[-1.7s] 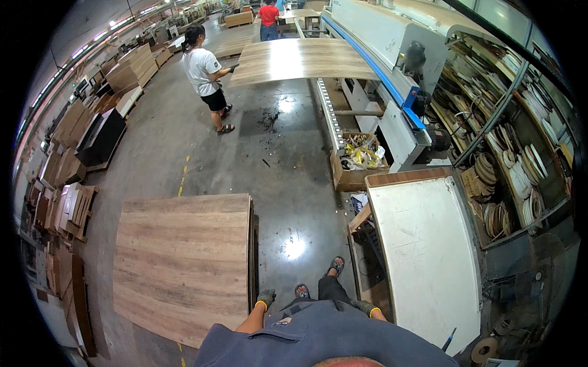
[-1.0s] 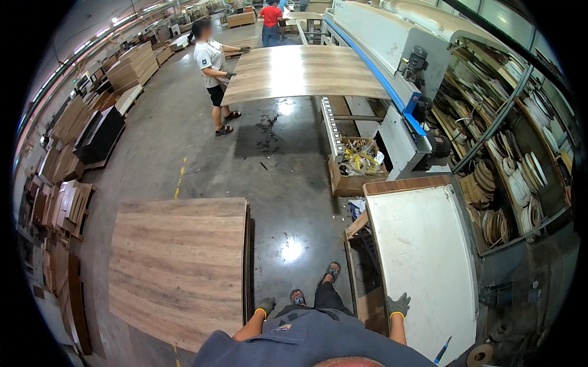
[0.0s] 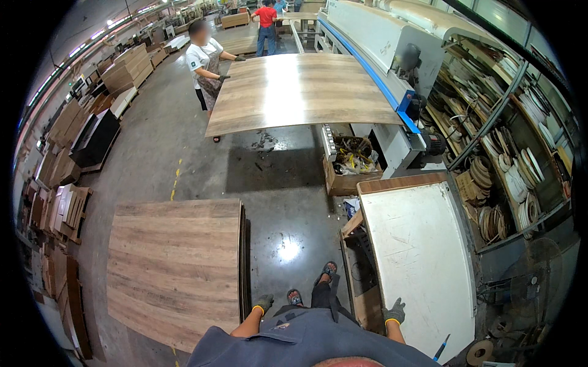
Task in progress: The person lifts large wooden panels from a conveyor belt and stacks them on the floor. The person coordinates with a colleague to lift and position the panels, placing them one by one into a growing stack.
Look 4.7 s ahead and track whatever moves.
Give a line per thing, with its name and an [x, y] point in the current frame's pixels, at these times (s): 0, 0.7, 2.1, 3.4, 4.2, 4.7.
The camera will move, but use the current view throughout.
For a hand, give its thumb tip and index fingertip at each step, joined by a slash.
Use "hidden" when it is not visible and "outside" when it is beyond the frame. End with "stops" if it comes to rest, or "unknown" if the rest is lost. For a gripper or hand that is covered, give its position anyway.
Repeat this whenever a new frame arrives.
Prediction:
large wood-grain panel: [299, 90] [299, 90] [317, 132] [280, 206] [209, 299] [176, 300]
left hand: [272, 297]/[271, 299] [271, 300]/[272, 301] [249, 242]/[261, 237] [234, 288]/[245, 284] [211, 327]/[217, 325] [187, 330]/[190, 328]

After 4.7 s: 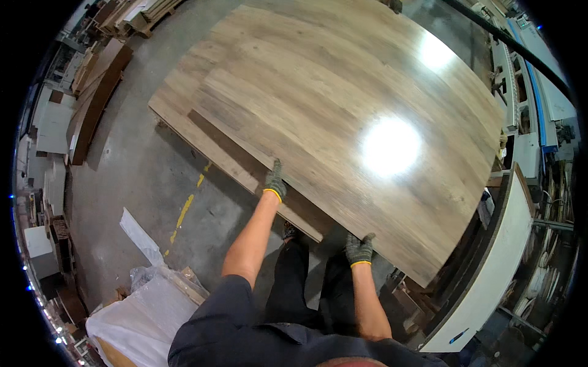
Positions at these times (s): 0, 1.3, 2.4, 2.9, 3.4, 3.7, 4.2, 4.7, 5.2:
large wood-grain panel: [354, 115] [293, 143] [301, 86] stops
left hand: [279, 163]/[280, 162] [266, 191]/[272, 197] [298, 254]/[297, 252] [368, 267]/[363, 262] [340, 232]/[334, 227] [328, 229]/[320, 223] [386, 196]/[379, 198] [400, 171]/[386, 166] [422, 117]/[419, 111]
right hand: [374, 231]/[364, 226] [324, 247]/[332, 246] [334, 273]/[332, 272] [338, 318]/[338, 316] [350, 295]/[351, 293] [380, 293]/[381, 291] [459, 263]/[459, 261] [497, 200]/[507, 202] [502, 198]/[514, 196]

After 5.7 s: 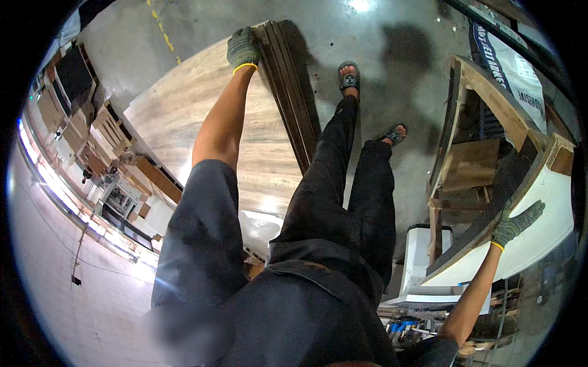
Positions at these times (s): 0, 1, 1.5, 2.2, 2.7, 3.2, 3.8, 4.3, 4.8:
large wood-grain panel: [216, 119] [225, 122] [228, 118] [133, 288] stops
left hand: [256, 37]/[250, 32] [265, 29]/[262, 25] [264, 30]/[261, 29] [404, 110]/[418, 97] [291, 104]/[355, 47] [341, 82]/[374, 75] [308, 122]/[334, 108] [319, 122]/[335, 107] [316, 110]/[330, 99]
right hand: [512, 197]/[540, 202] [510, 201]/[539, 205] [511, 202]/[539, 208] [509, 191]/[540, 199] [478, 203]/[499, 192] [560, 231]/[567, 226] unknown

